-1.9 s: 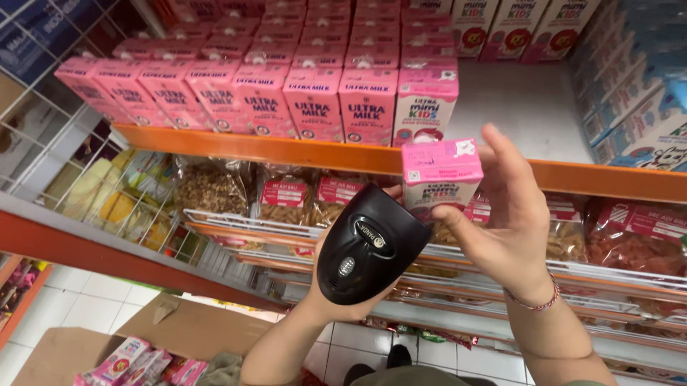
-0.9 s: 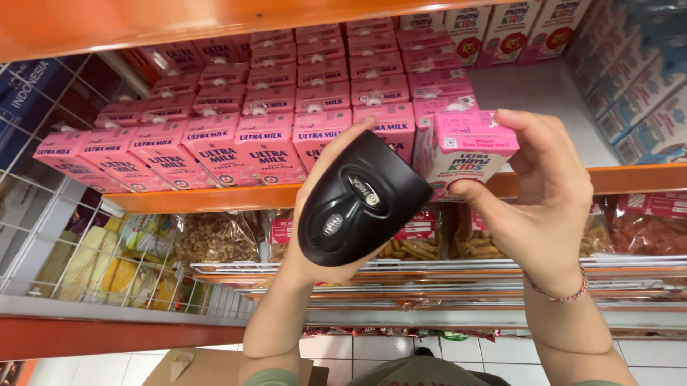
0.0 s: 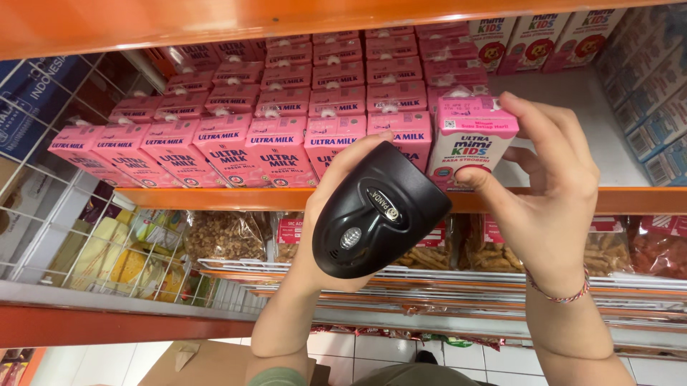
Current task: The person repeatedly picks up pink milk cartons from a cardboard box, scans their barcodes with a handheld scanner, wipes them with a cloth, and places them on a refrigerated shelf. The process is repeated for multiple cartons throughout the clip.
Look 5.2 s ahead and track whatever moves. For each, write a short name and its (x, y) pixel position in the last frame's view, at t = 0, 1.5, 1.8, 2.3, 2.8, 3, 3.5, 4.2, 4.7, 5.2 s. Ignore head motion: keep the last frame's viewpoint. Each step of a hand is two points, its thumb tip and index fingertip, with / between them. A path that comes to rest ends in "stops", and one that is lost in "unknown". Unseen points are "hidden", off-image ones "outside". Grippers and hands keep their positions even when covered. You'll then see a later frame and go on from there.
black handheld barcode scanner: (376, 210) (372, 263) (335, 350) outside outside outside outside outside outside outside
left hand: (404, 236)/(378, 148) (412, 279)/(373, 205) (368, 359)/(350, 316) outside outside outside outside outside outside outside
right hand: (455, 166)/(502, 95) (451, 207)/(497, 187) (379, 304)/(395, 301) outside outside outside outside outside outside outside/(249, 376)

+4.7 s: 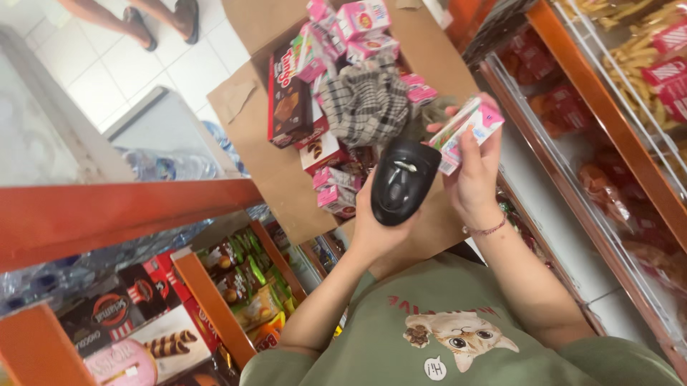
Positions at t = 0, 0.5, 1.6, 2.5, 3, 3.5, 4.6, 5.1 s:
black handheld barcode scanner: (404, 180) (484, 183) outside hidden hidden hidden outside (350, 175)
pink Ultra Mimi Kids milk carton: (465, 134) (526, 110) outside hidden hidden hidden hidden hidden
left hand: (417, 207)/(405, 177) (462, 215)/(467, 181) outside unknown
right hand: (465, 130)/(476, 98) (529, 101)/(558, 72) outside unknown

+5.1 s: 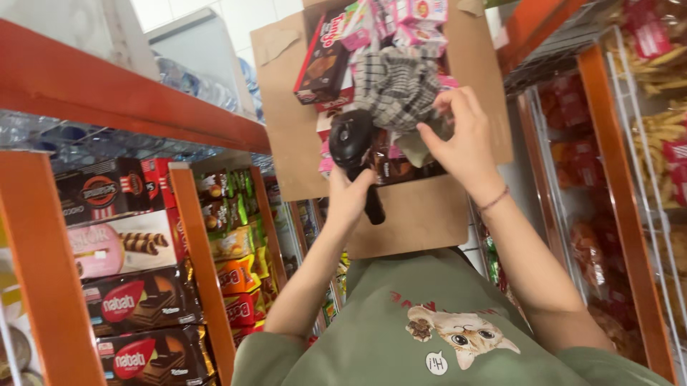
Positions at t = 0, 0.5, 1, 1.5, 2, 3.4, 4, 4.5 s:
black handheld barcode scanner: (352, 144) (355, 151) (351, 150) (362, 148) (364, 165) stops
pink Ultra Mimi Kids milk carton: hidden hidden (407, 127) (467, 144) (509, 162) (517, 137) (488, 143) (479, 144)
olive green cloth: (416, 145) (416, 145) (416, 145) (416, 145) (460, 137) (486, 143) (474, 134) (433, 125)
left hand: (372, 174)/(368, 153) (382, 174)/(345, 138) (385, 185)/(366, 135) (366, 172)/(391, 144) (447, 160)/(458, 108) (467, 169)/(447, 109) (462, 159)/(488, 117) (426, 123)/(439, 83)
right hand: (423, 126)/(438, 110) (389, 136)/(424, 93) (396, 136)/(443, 100) (494, 134)/(479, 114) (544, 155)/(529, 129) (508, 140)/(498, 109) (488, 140)/(495, 106) (497, 135)/(490, 110)

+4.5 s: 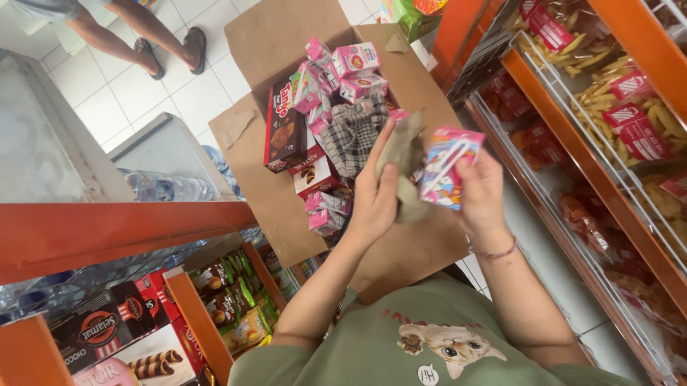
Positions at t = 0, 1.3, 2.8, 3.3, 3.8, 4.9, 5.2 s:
black handheld barcode scanner: (353, 216) (353, 216) (353, 216) (353, 216) (353, 216) (353, 216) (362, 202)
pink Ultra Mimi Kids milk carton: (450, 167) (427, 142) hidden (459, 128) (453, 143) (467, 135) (472, 130)
olive green cloth: (404, 166) (408, 160) (330, 176) stops
gray plaid cloth: (354, 135) (354, 135) (410, 131) (398, 183) (395, 189) (415, 185) (394, 119)
left hand: (397, 164)/(396, 127) (425, 185)/(420, 148) (427, 178)/(402, 109) (407, 202)/(394, 166) (397, 215)/(397, 178) (421, 206)/(398, 178) (413, 148)/(393, 104)
right hand: (462, 156)/(448, 135) (436, 160)/(410, 146) (425, 146)/(411, 123) (481, 113)/(440, 111) (479, 128)/(447, 115) (491, 135)/(461, 113) (490, 126)/(478, 108)

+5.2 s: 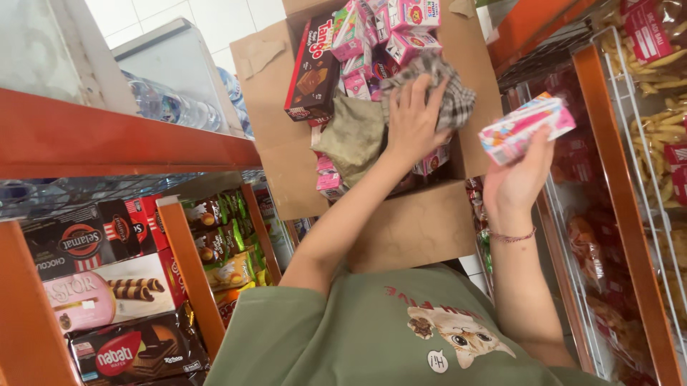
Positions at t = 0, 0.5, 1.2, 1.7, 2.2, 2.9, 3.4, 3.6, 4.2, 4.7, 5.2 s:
black handheld barcode scanner: (381, 176) (396, 160) (416, 198) (437, 197) outside hidden hidden hidden hidden hidden hidden
pink Ultra Mimi Kids milk carton: (526, 129) (476, 140) (461, 126) (476, 124) outside outside hidden hidden hidden hidden hidden
gray plaid cloth: (438, 92) (423, 98) stops
left hand: (450, 130)/(445, 75) (398, 186)/(389, 159) (422, 230)/(408, 192) (435, 226)/(426, 188) (603, 239)/(615, 206) outside unknown
right hand: (549, 129)/(541, 105) (487, 134)/(490, 113) (465, 121)/(475, 96) (481, 122)/(487, 99) outside unknown

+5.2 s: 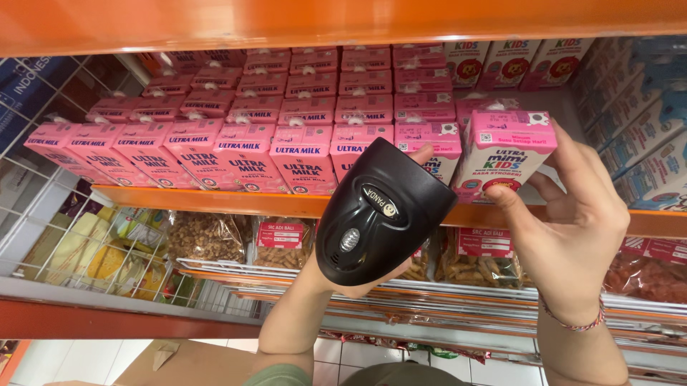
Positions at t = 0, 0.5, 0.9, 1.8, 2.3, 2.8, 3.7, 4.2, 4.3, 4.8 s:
black handheld barcode scanner: (380, 212) (381, 211) (380, 208) (378, 217) (331, 296) outside outside outside outside outside
pink Ultra Mimi Kids milk carton: (501, 155) (499, 153) (495, 154) (491, 162) (487, 168) hidden hidden hidden hidden hidden
left hand: (418, 251)/(435, 200) (420, 248)/(435, 204) (423, 244)/(437, 207) (423, 245)/(436, 220) (368, 321)/(362, 298) outside outside outside outside outside
right hand: (489, 183)/(537, 122) (487, 179)/(542, 115) (485, 180)/(533, 114) (482, 186)/(533, 126) (414, 267)/(446, 247) outside outside outside outside outside

